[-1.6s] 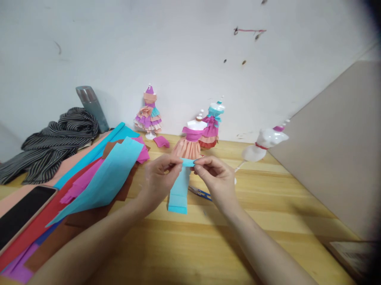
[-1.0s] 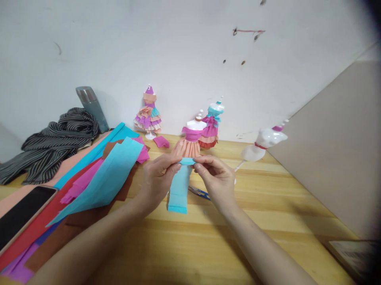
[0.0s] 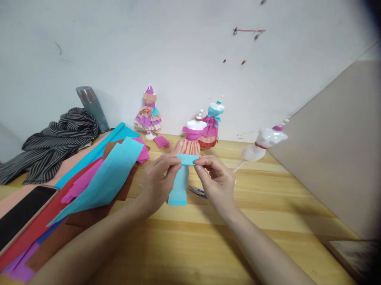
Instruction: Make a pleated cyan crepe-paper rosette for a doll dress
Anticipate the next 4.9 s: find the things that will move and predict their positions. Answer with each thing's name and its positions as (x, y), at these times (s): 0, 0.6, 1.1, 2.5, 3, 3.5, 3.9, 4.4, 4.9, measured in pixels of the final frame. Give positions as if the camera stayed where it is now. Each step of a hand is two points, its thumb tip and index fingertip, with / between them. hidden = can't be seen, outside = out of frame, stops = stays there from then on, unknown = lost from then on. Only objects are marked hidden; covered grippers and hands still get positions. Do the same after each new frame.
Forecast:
cyan crepe-paper strip: (181, 179) (181, 181) (180, 181) (181, 168) (181, 168) (180, 167) (180, 167) (182, 163) (182, 163)
left hand: (178, 165)/(182, 166) (179, 166)/(182, 165) (177, 165)/(183, 163) (177, 166)/(180, 165) (176, 164)/(180, 164) (174, 163)/(180, 164) (172, 165)/(182, 162) (170, 164)/(179, 165) (175, 164)/(179, 166)

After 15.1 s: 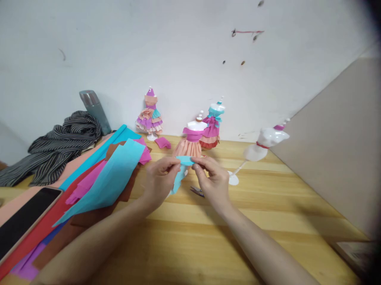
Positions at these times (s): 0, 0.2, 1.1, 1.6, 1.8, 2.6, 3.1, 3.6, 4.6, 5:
left hand: (179, 166)/(182, 166) (178, 166)/(182, 167) (176, 165)/(180, 166) (179, 164)/(182, 162) (178, 164)/(183, 161) (178, 164)/(180, 163) (178, 164)/(182, 160) (177, 164)/(183, 163) (181, 171)/(189, 153) (189, 172)/(188, 172)
right hand: (197, 164)/(190, 161) (196, 163)/(190, 162) (196, 165)/(193, 165) (196, 165)/(191, 159) (196, 165)/(190, 162) (194, 165)/(192, 165) (196, 165)/(192, 164) (196, 165)/(191, 164) (199, 166)/(196, 170) (195, 171)/(191, 176)

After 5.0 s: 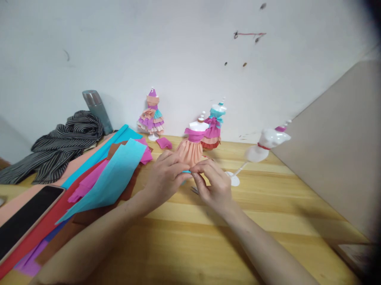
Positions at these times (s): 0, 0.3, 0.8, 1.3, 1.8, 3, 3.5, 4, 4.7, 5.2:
cyan crepe-paper strip: (186, 172) (188, 172) (183, 176) (191, 175) (192, 183) (190, 207) (167, 213) (135, 222) (194, 197) (191, 197)
left hand: (190, 173)/(189, 172) (189, 171)/(188, 174) (188, 169)/(186, 173) (183, 163)/(188, 162) (179, 152)/(175, 171) (271, 159)/(258, 188) unknown
right hand: (196, 171)/(192, 175) (197, 170)/(192, 175) (198, 168)/(195, 173) (208, 164)/(204, 169) (206, 179)/(205, 175) (199, 203)/(198, 206) unknown

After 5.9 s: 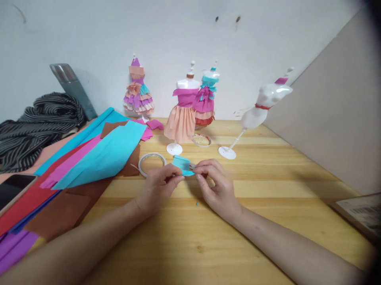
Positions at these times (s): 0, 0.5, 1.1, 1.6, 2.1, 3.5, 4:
left hand: (180, 177)/(179, 178) (180, 178)/(180, 171) (178, 175)/(180, 178) (181, 175)/(178, 172) (176, 174)/(179, 167) (177, 173)/(180, 178) (179, 174)/(181, 179)

